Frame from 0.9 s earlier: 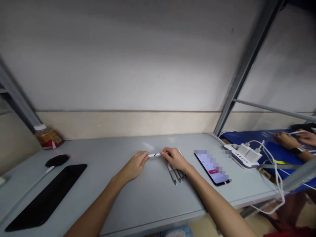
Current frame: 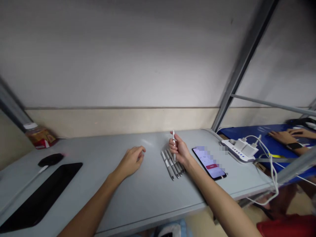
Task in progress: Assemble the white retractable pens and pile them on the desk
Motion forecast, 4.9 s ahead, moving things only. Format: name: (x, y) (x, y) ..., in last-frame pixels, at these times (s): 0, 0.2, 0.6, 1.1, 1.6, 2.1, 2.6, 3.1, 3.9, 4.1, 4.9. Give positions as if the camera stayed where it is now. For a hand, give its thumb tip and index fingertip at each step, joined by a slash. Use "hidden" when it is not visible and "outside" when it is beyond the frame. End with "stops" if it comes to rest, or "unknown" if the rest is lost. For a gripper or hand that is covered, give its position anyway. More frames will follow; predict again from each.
white retractable pen: (174, 146) (176, 147) (175, 146) (174, 147) (171, 146) (163, 157) hidden hidden hidden hidden hidden
bunch of white pens: (171, 165) (171, 165) (171, 165) (171, 165) (171, 165) (171, 165) (171, 167) (175, 169) (180, 176) (180, 172) (151, 153)
left hand: (143, 155)/(146, 155) (140, 157)/(145, 153) (139, 157)/(144, 153) (138, 157)/(143, 153) (139, 157)/(143, 153) (138, 157)/(144, 153) (142, 158)/(145, 154) (142, 158)/(145, 155) (136, 154)/(139, 152) (135, 154)/(139, 152) (153, 163)/(156, 149)
right hand: (173, 135)/(172, 134) (175, 135)/(175, 131) (174, 135)/(173, 130) (173, 136)/(172, 131) (170, 137)/(167, 134) (158, 152)/(159, 148) (159, 162)/(166, 143) (167, 157)/(165, 146) (170, 163)/(161, 149) (170, 162)/(161, 148) (152, 145)/(150, 139)

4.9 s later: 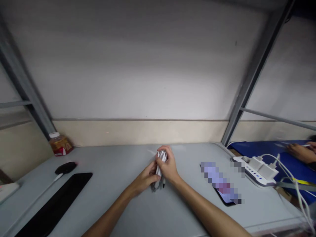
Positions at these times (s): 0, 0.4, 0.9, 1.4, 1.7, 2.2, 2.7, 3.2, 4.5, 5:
bunch of white pens: (159, 170) (154, 171) (154, 172) (154, 172) (154, 171) (153, 177) (153, 180) (153, 180) (152, 181) (150, 182)
white retractable pen: hidden hidden hidden hidden hidden hidden (160, 179) (163, 181) (164, 184) (163, 184)
left hand: (160, 179)/(164, 163) (162, 182)/(165, 165) (164, 175)/(165, 171) (163, 174)/(164, 171) (163, 175)/(163, 172) (164, 176)/(164, 168) (159, 175)/(152, 168) (155, 171)/(152, 164) (150, 173)/(154, 166) (151, 173)/(155, 167)
right hand: (160, 159)/(158, 153) (151, 167)/(155, 155) (148, 175)/(153, 155) (147, 177)/(151, 154) (149, 173)/(156, 148) (154, 162)/(155, 159) (154, 170)/(157, 159) (160, 171)/(159, 163) (161, 175)/(159, 164) (157, 176)/(157, 165)

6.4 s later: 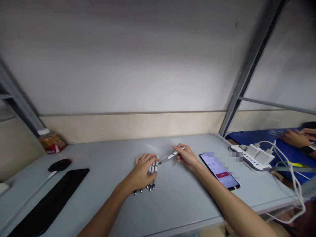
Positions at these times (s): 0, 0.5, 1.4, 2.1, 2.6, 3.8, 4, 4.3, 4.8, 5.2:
white retractable pen: (171, 156) (161, 157) (160, 158) (160, 163) (161, 162) (163, 158) (162, 160) stops
left hand: (153, 172)/(160, 163) (156, 161)/(159, 161) (156, 160)/(156, 164) (159, 163)/(160, 168) (161, 163)/(161, 165) (157, 161)/(161, 161) stops
right hand: (173, 146)/(178, 151) (170, 148)/(168, 159) (167, 161)/(165, 158) (164, 163)/(162, 164) (166, 163)/(162, 162) (169, 160)/(163, 157) (166, 161)/(162, 158) (165, 163)/(162, 162) (165, 164)/(164, 164) (164, 162)/(161, 163)

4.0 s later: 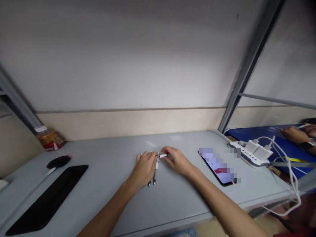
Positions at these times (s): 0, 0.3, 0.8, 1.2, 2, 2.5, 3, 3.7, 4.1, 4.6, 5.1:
white retractable pen: (160, 156) (159, 157) (159, 159) (159, 157) (158, 159) (162, 164) (160, 163) (181, 151) stops
left hand: (157, 158)/(159, 160) (156, 160)/(158, 163) (156, 160)/(157, 163) (156, 159)/(158, 159) (153, 160)/(156, 163) (154, 164)/(157, 169) (150, 163)/(154, 168) (157, 165)/(159, 164) (158, 167)/(160, 166) (160, 170)/(161, 168) (159, 168)/(159, 167)
right hand: (164, 158)/(160, 154) (163, 159)/(160, 158) (163, 161)/(162, 160) (162, 158)/(159, 160) (160, 160)/(160, 162) (162, 163)/(162, 172) (162, 163)/(163, 171) (180, 137)/(180, 137) stops

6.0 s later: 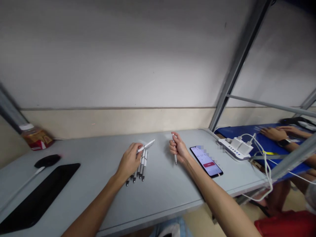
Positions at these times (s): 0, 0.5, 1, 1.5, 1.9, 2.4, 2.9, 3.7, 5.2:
white retractable pen: (143, 148) (143, 148) (145, 148) (151, 149) (150, 151) (149, 152) (151, 152) (150, 153) (154, 151)
left hand: (141, 151)/(144, 148) (142, 151)/(143, 150) (143, 151)/(144, 151) (146, 153)/(147, 153) (146, 153)/(147, 157) (142, 154)/(142, 159) (146, 155)/(147, 156) (146, 155)/(147, 156) (145, 155)/(151, 152)
right hand: (172, 135)/(173, 135) (168, 140)/(168, 141) (172, 147)/(172, 146) (160, 151)/(158, 144) (160, 146)/(162, 158) (157, 152)/(158, 155) (158, 152)/(157, 150) (157, 154)/(158, 152) (165, 151)/(163, 150)

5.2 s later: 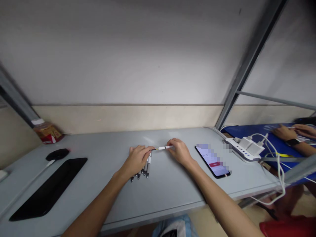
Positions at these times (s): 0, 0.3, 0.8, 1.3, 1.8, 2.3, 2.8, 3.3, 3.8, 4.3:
left hand: (151, 152)/(156, 149) (149, 151)/(153, 151) (150, 151)/(153, 152) (151, 151)/(155, 153) (151, 150)/(153, 154) stops
right hand: (170, 148)/(168, 148) (170, 148)/(168, 146) (164, 150)/(161, 147) (163, 148)/(164, 155) (164, 150)/(163, 153) (163, 153)/(161, 147) (163, 151)/(163, 153) (162, 151)/(162, 149) (162, 151)/(160, 149) (164, 146)/(163, 153)

